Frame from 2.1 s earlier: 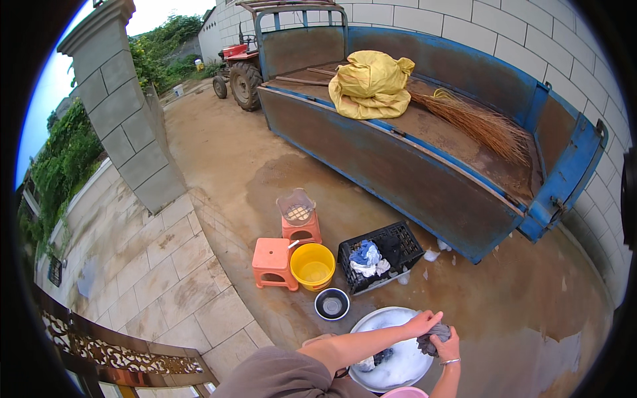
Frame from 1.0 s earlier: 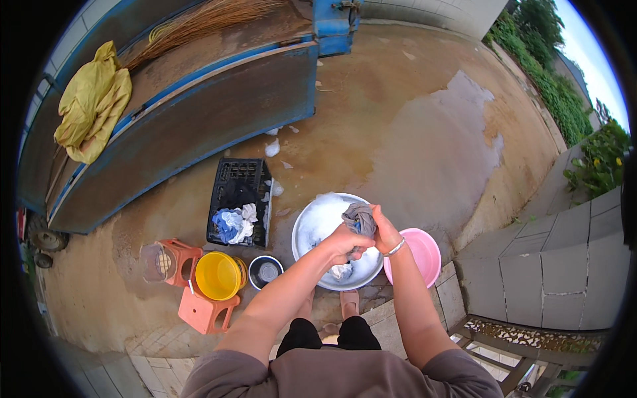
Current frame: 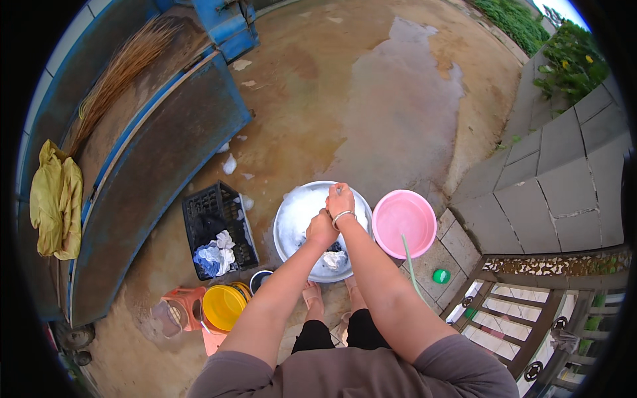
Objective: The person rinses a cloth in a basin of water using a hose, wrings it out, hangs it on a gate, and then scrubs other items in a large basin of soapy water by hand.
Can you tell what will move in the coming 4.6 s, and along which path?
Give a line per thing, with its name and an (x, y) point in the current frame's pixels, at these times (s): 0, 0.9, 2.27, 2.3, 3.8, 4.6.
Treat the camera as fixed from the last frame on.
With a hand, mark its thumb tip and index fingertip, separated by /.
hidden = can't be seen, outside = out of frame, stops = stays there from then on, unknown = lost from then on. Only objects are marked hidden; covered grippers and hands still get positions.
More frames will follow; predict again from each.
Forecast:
grey cloth: (331, 212) (366, 158) (334, 197) (333, 195) (363, 211) (358, 230)
left hand: (342, 225)/(328, 215) (286, 227)/(292, 218) (335, 206)/(335, 196) (328, 201)/(328, 193) (341, 205)/(367, 205) (372, 229)/(368, 231)
right hand: (329, 186)/(334, 189) (396, 153)/(395, 131) (363, 193)/(362, 179) (367, 195)/(366, 178) (364, 195)/(375, 176) (341, 205)/(347, 200)

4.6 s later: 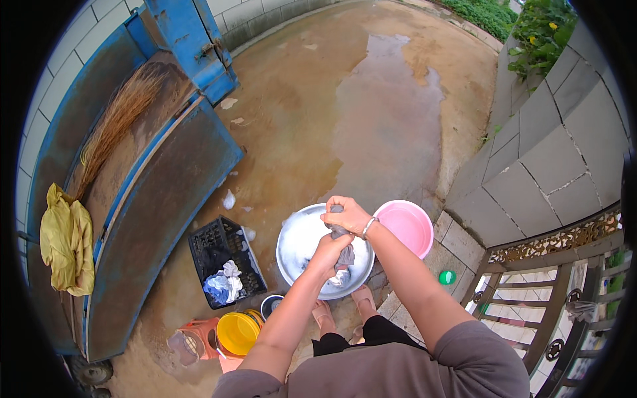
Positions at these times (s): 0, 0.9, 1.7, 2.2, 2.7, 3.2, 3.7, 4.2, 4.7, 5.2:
grey cloth: (341, 239) (334, 250) (331, 239) (358, 230) (355, 247) (341, 237) (336, 230) (345, 234) (374, 243) (452, 273)
left hand: (354, 236)/(352, 239) (330, 253)/(341, 258) (341, 245)/(330, 233) (340, 234)/(371, 241) (367, 253)/(361, 252) (352, 241)/(349, 243) (347, 242)/(327, 236) (334, 239)/(342, 229) (362, 245)/(371, 229) (450, 264)/(455, 258)
right hand: (322, 218)/(328, 213) (322, 204)/(311, 212) (339, 206)/(336, 216) (377, 182)/(341, 187) (340, 208)/(336, 218) (337, 207)/(335, 213) (339, 201)/(338, 208) (364, 225)/(361, 205) (399, 234)/(399, 226) (483, 264)/(479, 263)

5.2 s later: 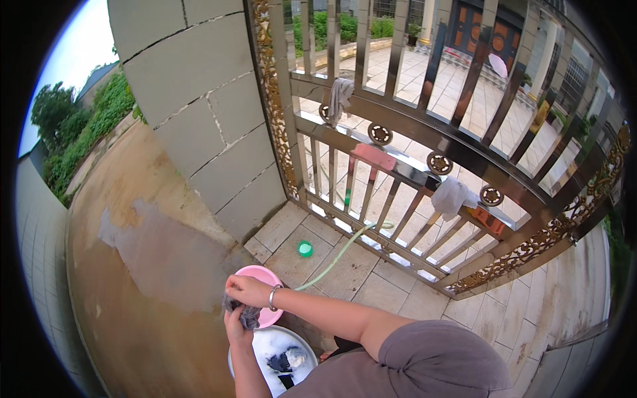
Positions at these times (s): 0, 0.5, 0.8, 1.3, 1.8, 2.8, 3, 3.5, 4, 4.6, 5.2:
grey cloth: (244, 311) (284, 283) (303, 260) (353, 251) (403, 256) (463, 261) (472, 242) (538, 198) (516, 199) (518, 202) (526, 201)
left hand: (241, 306)/(239, 296) (276, 283)/(290, 272) (293, 278)/(316, 271) (325, 295)/(327, 293) (359, 277)/(361, 276) (458, 229)/(455, 226) (488, 217)/(490, 214) (546, 215)/(552, 191) (476, 227)/(475, 219) (447, 255)/(447, 254) (334, 319)/(334, 321)
right hand: (227, 291)/(231, 290) (272, 242)/(274, 241) (319, 204)/(314, 206) (396, 190)/(392, 191) (474, 226)/(482, 218) (514, 234)/(519, 222) (511, 238)/(516, 220) (554, 201)/(557, 200) (534, 165)/(534, 162) (537, 155)/(535, 153) (510, 233)/(508, 229)

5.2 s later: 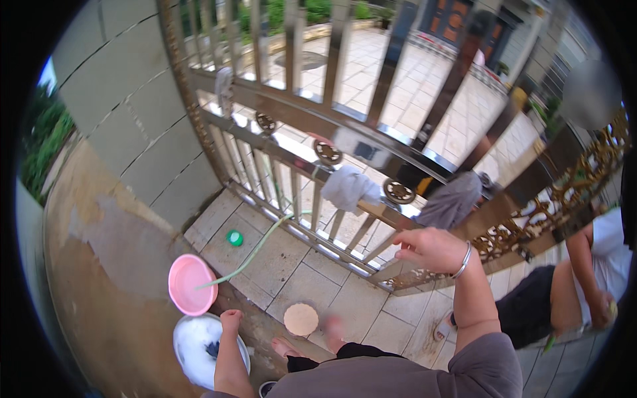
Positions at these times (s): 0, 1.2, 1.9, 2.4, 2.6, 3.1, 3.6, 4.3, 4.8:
left hand: (240, 312)/(241, 313) (249, 393)/(251, 391) (319, 363)/(319, 359) (322, 388)/(321, 385) (315, 387)/(314, 385) (295, 370)/(295, 368) (299, 367)/(300, 365) (318, 357)/(320, 354) (310, 366)/(313, 364)
right hand: (402, 250)/(404, 242) (199, 349)/(198, 344) (206, 371)/(205, 372) (211, 385)/(210, 385) (196, 363)/(194, 362) (179, 307)/(178, 306) (188, 303)/(188, 302) (191, 308)/(192, 306) (189, 302)/(189, 300)

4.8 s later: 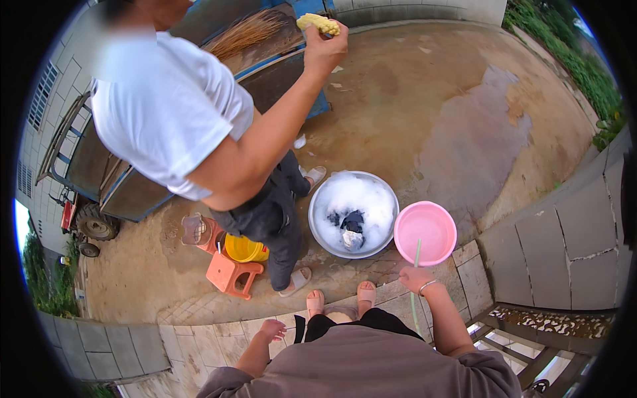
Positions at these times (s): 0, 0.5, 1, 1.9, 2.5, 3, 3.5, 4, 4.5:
white cloth: (351, 239) (351, 239) (351, 239) (351, 239) (372, 231) (377, 229) (373, 231) (350, 227) (339, 235)
small round beige stool: (339, 317) (339, 317) (339, 317) (339, 317) (338, 314) (339, 305) (343, 300) (349, 294) (349, 294)
left hand: (284, 326)/(284, 327) (281, 323)/(281, 324) (279, 317)/(280, 319) (309, 332)/(308, 334) (334, 311)/(333, 311) (332, 307)/(331, 307) (329, 304)/(327, 303) (325, 287)/(324, 284) (301, 255)/(302, 251)
right hand: (401, 279)/(403, 275) (400, 283)/(402, 280) (377, 280)/(380, 279) (357, 259)/(358, 258) (376, 231)/(380, 227) (381, 229)/(388, 227) (375, 231)/(382, 228) (346, 232)/(352, 230) (333, 236)/(339, 235)

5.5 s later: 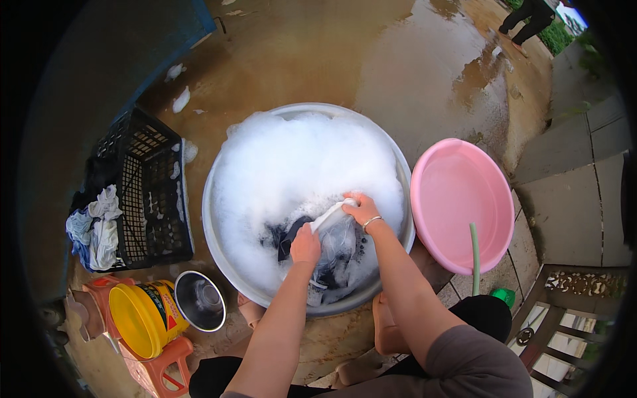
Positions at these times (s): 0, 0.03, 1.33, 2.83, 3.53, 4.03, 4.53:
white cloth: (329, 214) (330, 217) (308, 229) (309, 245) (329, 244) (317, 236) (310, 237)
left hand: (315, 233)/(311, 229) (319, 237)/(313, 230) (287, 227)/(297, 225) (300, 206)/(309, 218) (308, 223)/(323, 228) (311, 225)/(312, 224) (319, 220)/(327, 225)
right hand: (342, 210)/(344, 199) (342, 213)/(345, 200) (339, 195)/(339, 207) (308, 217)/(314, 231) (336, 207)/(338, 220) (321, 214)/(326, 225) (313, 212)/(322, 225)

